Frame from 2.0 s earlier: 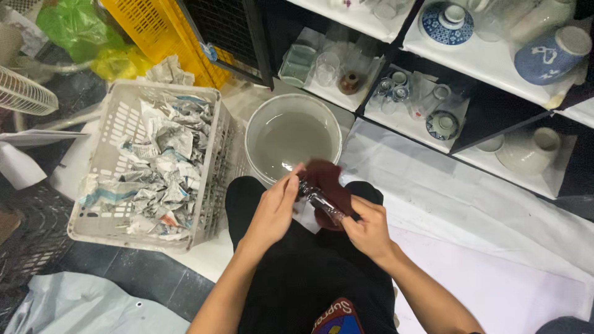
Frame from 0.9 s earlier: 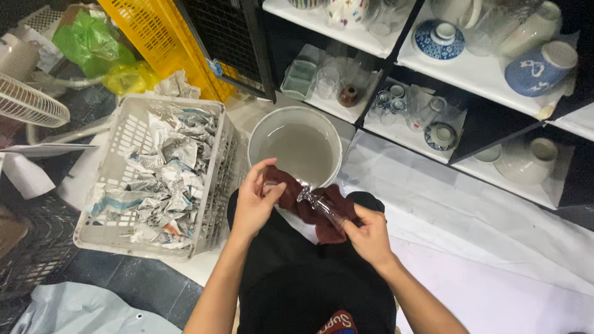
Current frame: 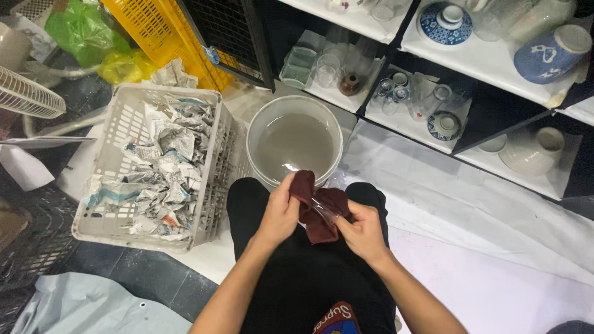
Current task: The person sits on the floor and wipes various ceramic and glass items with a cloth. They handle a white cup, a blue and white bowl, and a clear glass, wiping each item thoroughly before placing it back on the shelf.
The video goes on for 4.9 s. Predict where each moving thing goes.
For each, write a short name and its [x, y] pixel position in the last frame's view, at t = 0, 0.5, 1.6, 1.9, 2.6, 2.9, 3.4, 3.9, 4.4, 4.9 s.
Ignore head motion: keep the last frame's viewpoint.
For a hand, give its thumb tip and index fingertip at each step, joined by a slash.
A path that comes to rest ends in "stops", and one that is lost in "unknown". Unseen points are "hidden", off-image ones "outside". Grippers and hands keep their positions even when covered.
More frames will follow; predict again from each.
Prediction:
maroon cloth: [317, 209] [327, 213] [330, 222] [329, 231] [332, 215] [343, 215] [336, 218] [330, 214] [326, 225] [325, 230]
small clear stemmed glass: [323, 208] [334, 212] [334, 215] [333, 221] [323, 202] [329, 208] [328, 210] [336, 229] [338, 237] [344, 235]
left hand: [300, 192]/[305, 175] [315, 221]/[319, 199] [323, 198]/[327, 198] [329, 229]/[326, 222] [326, 226]/[330, 201] [333, 230]/[334, 203] [313, 214]/[326, 206] [330, 231]/[325, 213] [313, 211]/[321, 206] [308, 222]/[303, 215]
right hand: [329, 212]/[324, 202] [339, 210]/[333, 200] [338, 213]/[329, 204] [338, 222]/[331, 219] [332, 213]/[338, 194] [339, 205]/[335, 194] [346, 201]/[329, 192] [355, 227]/[333, 206] [346, 226]/[344, 214] [346, 227]/[336, 205]

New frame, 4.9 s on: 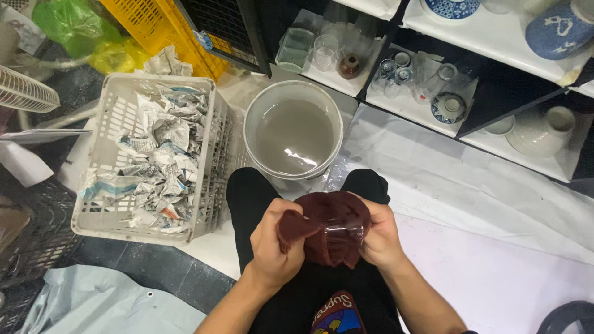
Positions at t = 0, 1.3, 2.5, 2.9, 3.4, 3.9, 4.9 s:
maroon cloth: [324, 227] [327, 222] [350, 212] [366, 194] [379, 194] [402, 192] [403, 182]
small clear stemmed glass: [343, 232] [342, 219] [345, 213] [344, 192] [374, 173] [407, 177] [443, 149]
left hand: [306, 220]/[300, 213] [318, 192]/[311, 193] [339, 222]/[342, 199] [348, 210]/[350, 197] [356, 177]/[373, 174] [378, 161]/[396, 170] [394, 154]/[412, 160]
right hand: [347, 223]/[336, 200] [342, 219]/[334, 204] [354, 219]/[353, 211] [369, 209]/[367, 192] [360, 214]/[381, 186] [402, 194]/[404, 182] [409, 157]/[418, 145]

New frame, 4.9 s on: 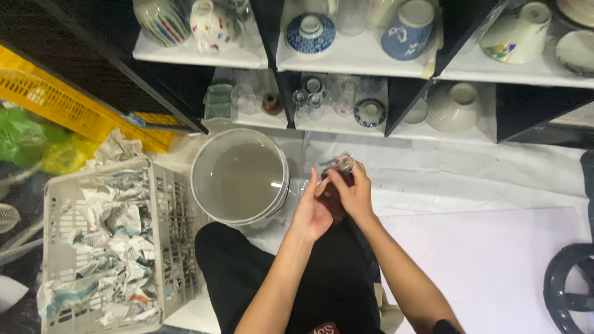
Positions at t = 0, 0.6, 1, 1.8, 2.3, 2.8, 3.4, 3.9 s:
maroon cloth: [333, 197] [323, 209] [319, 208] [295, 220] [281, 219] [229, 225] [211, 209] [219, 236]
small clear stemmed glass: [338, 165] [335, 112] [328, 106] stops
blue and white patterned ceramic lid: [310, 33] [310, 33] [310, 33] [304, 32] [306, 32] [271, 157] [232, 204] [232, 209]
left hand: [316, 174]/[336, 174] [312, 216]/[304, 191] [308, 218]/[296, 187] [279, 212]/[289, 205] [272, 210]/[281, 207] [235, 217]/[233, 229] [210, 223]/[221, 207] [220, 224]/[221, 209]
right hand: [331, 173]/[337, 160] [325, 118]/[336, 109] [325, 117]/[338, 111] [297, 36]/[314, 6] [305, 23]/[321, 19] [283, 150]/[266, 155] [240, 198]/[238, 194] [251, 208]/[255, 199]

